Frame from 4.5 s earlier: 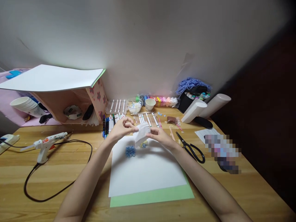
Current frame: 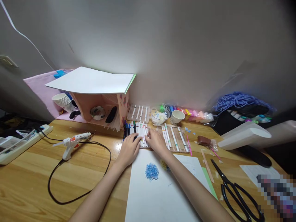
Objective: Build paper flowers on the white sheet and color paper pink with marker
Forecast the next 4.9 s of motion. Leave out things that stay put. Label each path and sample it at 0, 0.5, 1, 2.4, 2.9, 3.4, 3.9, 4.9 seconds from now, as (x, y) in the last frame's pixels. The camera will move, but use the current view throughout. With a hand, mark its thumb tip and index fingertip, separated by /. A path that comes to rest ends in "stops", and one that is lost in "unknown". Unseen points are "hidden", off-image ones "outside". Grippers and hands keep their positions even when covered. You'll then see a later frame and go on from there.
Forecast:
white marker with orange and pink tips: hidden hidden hidden (206, 181) (204, 188) (203, 188) (204, 189) (217, 199)
left hand: (138, 143)/(142, 139) (139, 143)/(141, 140) (138, 141)/(140, 132) outside/(189, 213) (196, 214)/(187, 206) (197, 215)/(187, 207) (196, 215)/(188, 206) (191, 197)/(188, 187)
right hand: (147, 135)/(147, 136) (146, 137)/(147, 137) (150, 142)/(151, 142) (205, 180)/(200, 174) (202, 190)/(197, 184) (202, 190)/(197, 184) (204, 191)/(198, 185) (222, 199)/(215, 197)

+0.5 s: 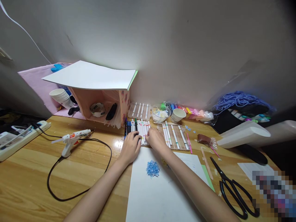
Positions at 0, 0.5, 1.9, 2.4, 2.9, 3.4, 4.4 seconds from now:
white marker with orange and pink tips: hidden hidden (207, 178) (204, 185) (203, 185) (204, 186) (217, 195)
left hand: (140, 141)/(142, 138) (139, 138)/(141, 130) outside/(189, 209) (196, 210)/(187, 202) (197, 211)/(187, 203) (197, 211)/(188, 202) (192, 193)/(189, 184)
right hand: (147, 135)/(148, 135) (151, 140)/(152, 140) (206, 178)/(200, 172) (202, 187)/(198, 181) (203, 187)/(197, 181) (204, 188)/(199, 182) (222, 196)/(216, 193)

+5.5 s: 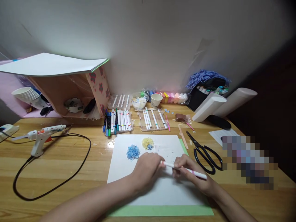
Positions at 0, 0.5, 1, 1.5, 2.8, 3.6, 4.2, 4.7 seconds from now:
white marker with orange and pink tips: (184, 170) (162, 162) (185, 154) (223, 154) (176, 154) (177, 156) (180, 160) (162, 155)
left hand: (164, 165)/(162, 161) (165, 157)/(167, 158) (169, 166)/(166, 170) (179, 196)/(167, 220) (164, 171)/(162, 166) (164, 171)/(161, 167) (160, 160)/(155, 161) (144, 159)/(140, 171)
right hand: (181, 169)/(177, 171) (166, 160)/(162, 146) (178, 152)/(179, 155) (205, 145)/(197, 150) (170, 153)/(166, 149) (170, 154)/(167, 151) (174, 160)/(174, 159) (154, 159)/(154, 159)

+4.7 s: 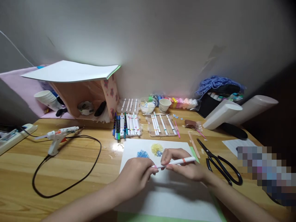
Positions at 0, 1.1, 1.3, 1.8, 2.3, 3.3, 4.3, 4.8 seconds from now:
white marker with green band and magenta tip: hidden (136, 120) (166, 129) (214, 167) (187, 164) (190, 168) (193, 165) (194, 168)
left hand: (156, 166)/(152, 178) (134, 129)/(132, 130) (153, 140)/(149, 143) (173, 184)/(173, 180) (174, 179)/(172, 174) (174, 180)/(171, 175) (174, 179)/(170, 175) (174, 175)/(170, 173)
right hand: (167, 167)/(165, 167) (136, 114)/(136, 118) (151, 127)/(155, 133) (198, 158)/(196, 156) (178, 160)/(176, 158) (181, 164)/(178, 161) (185, 164)/(180, 160) (185, 167)/(181, 163)

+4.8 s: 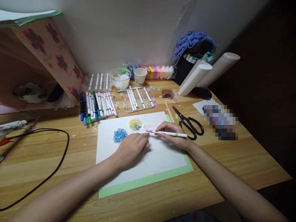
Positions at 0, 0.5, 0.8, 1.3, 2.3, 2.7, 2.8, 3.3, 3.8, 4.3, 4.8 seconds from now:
white marker with green band and magenta tip: (167, 133) (167, 137) (166, 141) (137, 121) hidden hidden hidden hidden hidden hidden hidden
white marker with red band and pink tip: hidden hidden hidden hidden hidden hidden hidden (140, 117) (223, 179) (162, 131) (162, 130)
left hand: (149, 145)/(147, 143) (146, 140)/(141, 140) (144, 144)/(138, 146) (114, 121)/(114, 129) (85, 110)/(85, 114) (83, 107)/(82, 113) (83, 106)/(82, 114) (130, 131)/(128, 133) (193, 187)/(166, 200) (150, 150)/(148, 143) (148, 148)/(146, 143)
right hand: (160, 134)/(156, 132) (159, 138)/(156, 137) (156, 142)/(155, 143) (123, 125)/(121, 126) (89, 105)/(94, 102) (82, 101)/(86, 98) (82, 100)/(87, 99) (125, 118)/(126, 122) (224, 184)/(198, 194) (157, 132)/(154, 130) (157, 131)/(155, 129)

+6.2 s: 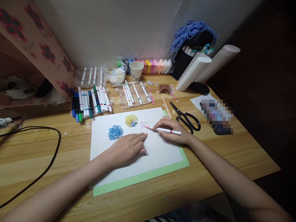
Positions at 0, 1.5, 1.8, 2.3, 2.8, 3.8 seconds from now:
left hand: (146, 152)/(141, 148) (144, 142)/(142, 139) (144, 143)/(141, 140) (144, 143)/(140, 140) (144, 144)/(140, 142) (146, 149)/(141, 147)
right hand: (159, 133)/(154, 130) (158, 127)/(155, 124) (158, 126)/(156, 124) (159, 126)/(158, 124) (158, 128)/(157, 127) (159, 132)/(154, 130)

